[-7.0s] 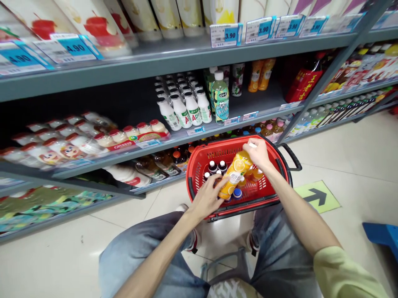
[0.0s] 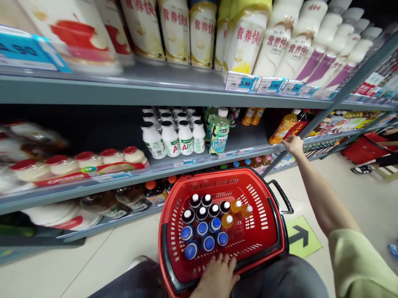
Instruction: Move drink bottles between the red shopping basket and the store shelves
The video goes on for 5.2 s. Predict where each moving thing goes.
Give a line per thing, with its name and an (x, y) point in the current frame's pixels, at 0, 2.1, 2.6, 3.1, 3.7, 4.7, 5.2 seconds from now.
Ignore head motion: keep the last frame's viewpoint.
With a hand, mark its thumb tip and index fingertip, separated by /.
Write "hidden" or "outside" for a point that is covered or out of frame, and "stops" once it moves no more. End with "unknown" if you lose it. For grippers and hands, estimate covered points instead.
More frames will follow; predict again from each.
blue-capped milk drink bottle: (221, 241) (221, 241) (220, 248) (220, 244) (220, 236) (239, 227) (241, 236)
left hand: (235, 277)/(234, 258) (239, 293)/(246, 266) unknown
right hand: (281, 140)/(284, 139) (227, 246)/(229, 239) (219, 256)/(220, 249) unknown

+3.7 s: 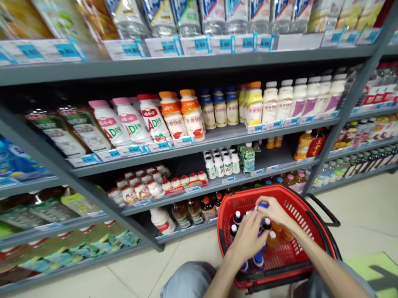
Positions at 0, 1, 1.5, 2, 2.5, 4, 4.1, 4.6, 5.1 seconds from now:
blue-capped milk drink bottle: (260, 220) (274, 217) (276, 221) (270, 211) (265, 220) (258, 204) (258, 199) (259, 176) (254, 152)
left hand: (267, 232)/(266, 218) (278, 245)/(261, 221) (284, 254)/(265, 224) (265, 228)/(252, 216) (257, 235)/(267, 245) (279, 276)/(278, 270) (276, 277)/(277, 271) (269, 279)/(276, 269) (269, 281)/(274, 263)

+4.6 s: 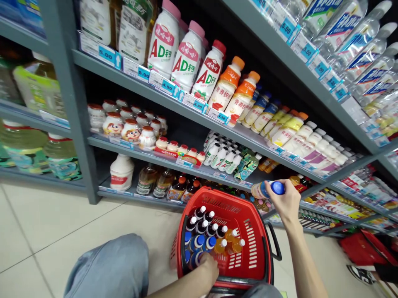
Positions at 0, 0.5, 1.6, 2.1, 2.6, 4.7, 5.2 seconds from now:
blue-capped milk drink bottle: (266, 190) (284, 169) (277, 123) (270, 124) stops
right hand: (266, 182)/(275, 184) (287, 160)/(299, 162) (282, 104)/(290, 107) (278, 103)/(285, 105) (281, 103)/(277, 103) (270, 118)/(276, 107) (269, 118)/(274, 107)

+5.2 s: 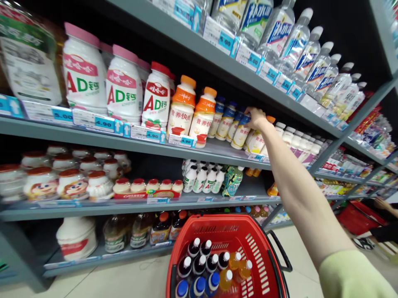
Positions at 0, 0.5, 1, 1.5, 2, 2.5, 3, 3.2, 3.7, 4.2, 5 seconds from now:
blue-capped milk drink bottle: (242, 131) (241, 141) stops
blue-capped milk drink bottle: (213, 282) (213, 282) (213, 282) (216, 293) (227, 275) (239, 251) (245, 252) (239, 258) (238, 265) (248, 281) (233, 267)
right hand: (242, 127)/(244, 115) (237, 181)/(235, 181) (225, 286)/(219, 274) (221, 293)/(216, 282) (227, 261)/(231, 258) (258, 234)/(258, 234) (256, 229)/(257, 236) (248, 234)/(250, 239) (242, 235)/(247, 243) (236, 251)/(244, 252) (231, 246)/(240, 249)

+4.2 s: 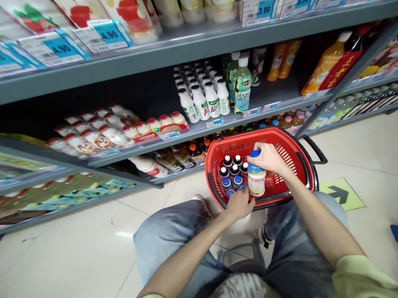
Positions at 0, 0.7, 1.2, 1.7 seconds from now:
blue-capped milk drink bottle: (256, 175) (235, 170) (228, 166) (210, 141)
left hand: (253, 195)/(249, 191) (260, 209)/(254, 200) (252, 205)/(254, 196) (252, 202)/(257, 198)
right hand: (248, 157)/(257, 156) (242, 154)/(251, 155) (237, 149)/(247, 152) (232, 121)/(249, 124)

